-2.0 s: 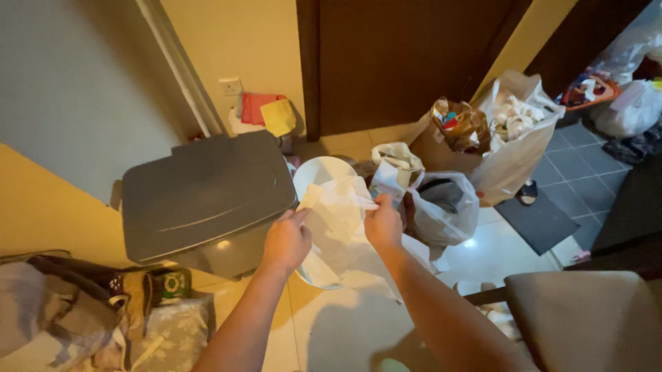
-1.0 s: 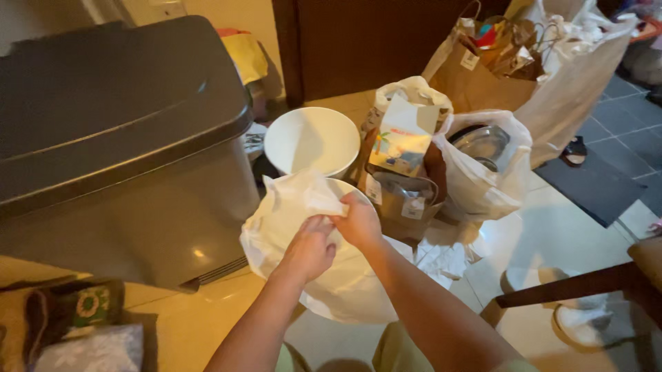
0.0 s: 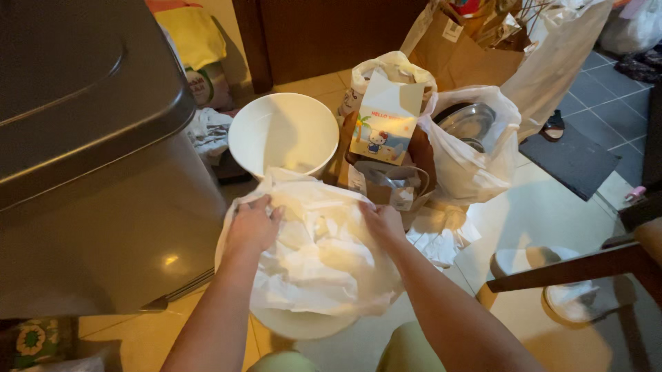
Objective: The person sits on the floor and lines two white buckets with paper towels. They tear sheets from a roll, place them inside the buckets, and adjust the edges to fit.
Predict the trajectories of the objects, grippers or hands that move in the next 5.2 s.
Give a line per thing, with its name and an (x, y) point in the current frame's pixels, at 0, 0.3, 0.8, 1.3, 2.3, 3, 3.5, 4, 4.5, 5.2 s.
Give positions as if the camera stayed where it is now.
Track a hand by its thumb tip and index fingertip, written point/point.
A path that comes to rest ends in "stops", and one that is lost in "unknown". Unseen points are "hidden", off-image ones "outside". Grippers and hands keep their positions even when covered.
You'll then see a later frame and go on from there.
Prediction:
white plastic bucket: (308, 281) (317, 293) (315, 267) (320, 243) (311, 234) (302, 231) (314, 233) (329, 243) (342, 246) (358, 266)
white plastic bin liner: (313, 246) (317, 267) (317, 259) (319, 240) (312, 236) (302, 233) (313, 234) (327, 239) (338, 240) (354, 254)
left hand: (281, 208)/(267, 196) (278, 228)/(259, 240) (255, 236)/(245, 245) (259, 238)/(254, 256) (317, 301)/(314, 297) (322, 283)/(325, 282) (276, 290)/(273, 287) (264, 260)/(268, 272) (268, 262)/(271, 256) (291, 262)/(285, 270)
right hand: (361, 204)/(369, 221) (362, 218)/(364, 232) (370, 246)/(365, 245) (389, 260)/(380, 249) (353, 260)/(350, 259) (337, 320)/(334, 314) (304, 274)/(302, 233) (321, 262)/(318, 239) (327, 276)/(328, 252) (326, 270)/(327, 255)

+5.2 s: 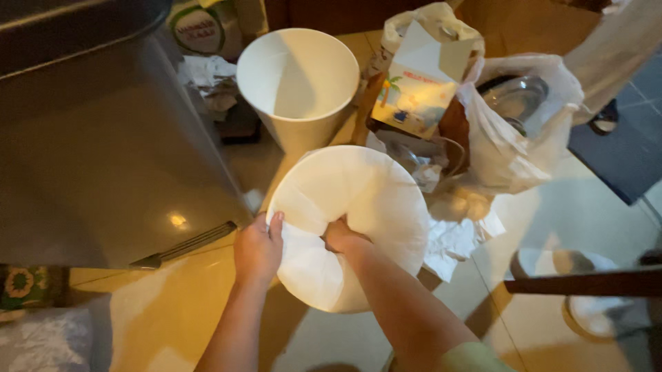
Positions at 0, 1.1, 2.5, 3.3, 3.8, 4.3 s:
white plastic bucket: (348, 228) (352, 228) (321, 242) (313, 220) (309, 190) (309, 183)
white plastic bin liner: (348, 219) (351, 222) (321, 242) (313, 221) (310, 191) (310, 185)
left hand: (280, 214)/(274, 222) (278, 216)/(276, 215) (258, 208)/(255, 214) (250, 211)/(245, 224) (263, 227)/(268, 230) (325, 261)/(320, 259)
right hand: (318, 233)/(322, 219) (317, 248)/(321, 243) (364, 165)/(354, 178) (375, 196)/(364, 195) (356, 229)/(345, 224) (313, 249)/(311, 235)

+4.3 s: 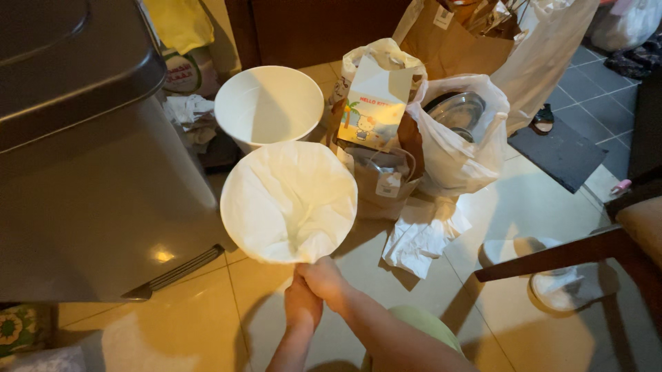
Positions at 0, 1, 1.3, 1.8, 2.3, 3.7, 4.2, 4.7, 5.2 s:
white plastic bin liner: (291, 204) (285, 203) (285, 204) (295, 198) (301, 197) (304, 203) (306, 202) (296, 206) (296, 207)
left hand: (313, 277)/(309, 275) (293, 262)/(300, 258) (281, 266)/(283, 267) (278, 267)/(274, 260) (265, 271)/(263, 261) (280, 274)/(276, 265) (291, 268)/(294, 261) (292, 267)/(304, 269) (298, 268)/(304, 265)
right hand: (299, 266)/(297, 252) (291, 296)/(289, 298) (299, 276)/(285, 276) (252, 272)/(251, 268) (260, 253)/(256, 252) (290, 284)/(293, 280) (295, 281)/(298, 276) (303, 286)/(306, 271) (302, 295)/(304, 290)

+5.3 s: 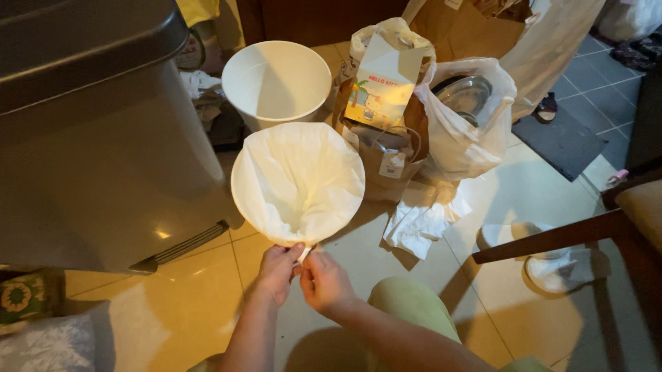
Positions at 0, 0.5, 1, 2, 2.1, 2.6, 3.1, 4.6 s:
white plastic bucket: (298, 184) (298, 184) (298, 184) (317, 198) (320, 203) (337, 222) (305, 218) (395, 62)
white plastic bin liner: (300, 185) (300, 186) (300, 182) (317, 195) (319, 198) (334, 211) (305, 211) (392, 32)
left hand: (301, 244)/(306, 240) (299, 248)/(299, 245) (281, 237)/(274, 240) (274, 235)/(267, 222) (265, 234)/(260, 222) (260, 221)/(262, 200) (233, 219)/(232, 198) (251, 16)/(280, 23)
right hand: (306, 273)/(306, 267) (314, 252)/(310, 254) (315, 246)/(314, 231) (311, 209)/(301, 186) (310, 201)/(303, 182) (315, 214)/(316, 204) (357, 139)/(363, 135) (574, 24)/(498, 16)

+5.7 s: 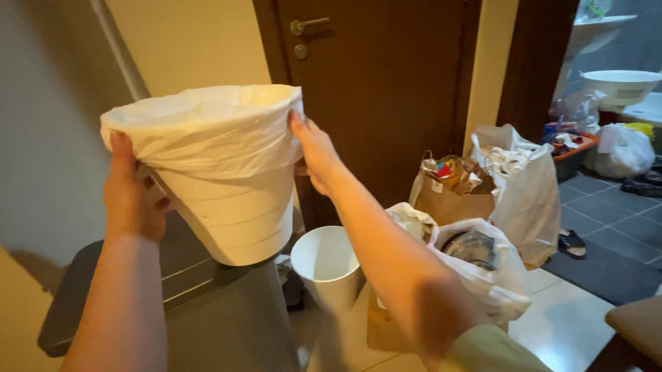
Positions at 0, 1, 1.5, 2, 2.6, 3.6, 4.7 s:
white plastic bucket: (215, 174) (220, 237) stops
white plastic bin liner: (207, 129) (134, 133) (134, 133) hidden hidden hidden hidden
white plastic bin liner: (478, 356) (478, 356) (478, 356) (478, 356) (478, 356) (478, 356) outside
left hand: (115, 135)/(140, 138) (242, 224)/(207, 204) (314, 246)/(300, 228) (370, 297)/(359, 269) (453, 348)/(456, 319) outside (418, 358)/(416, 347)
right hand: (294, 112)/(288, 114) (233, 200)/(256, 171) (304, 232)/(315, 209) (367, 277)/(377, 255) (461, 327)/(474, 317) outside (430, 366)/(416, 351)

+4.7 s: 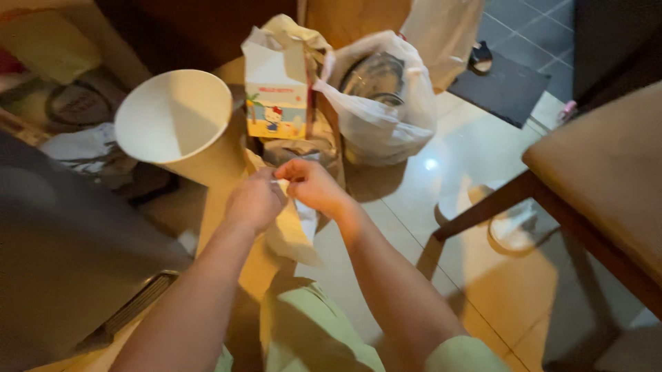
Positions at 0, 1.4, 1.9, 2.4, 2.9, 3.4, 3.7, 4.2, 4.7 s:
white plastic bucket: (176, 121) (171, 144) (210, 167) (208, 173) stops
white plastic bin liner: (292, 222) (196, 99) (187, 88) (202, 102) (194, 110) (151, 131) (160, 141) (171, 164) (143, 171)
left hand: (274, 185)/(276, 173) (225, 189)/(226, 190) (232, 218)/(236, 213) (170, 152)/(186, 155) (214, 168)/(218, 169) (177, 162)/(177, 162) (163, 147)/(173, 153) (168, 145)/(176, 146) (160, 136)/(159, 137)
right hand: (289, 190)/(277, 176) (219, 69)/(227, 79) (234, 39)/(221, 40) (244, 57)/(228, 58) (244, 70)/(234, 69) (198, 136)/(194, 111) (187, 151)/(186, 141) (195, 131)/(207, 111) (147, 129)/(164, 124)

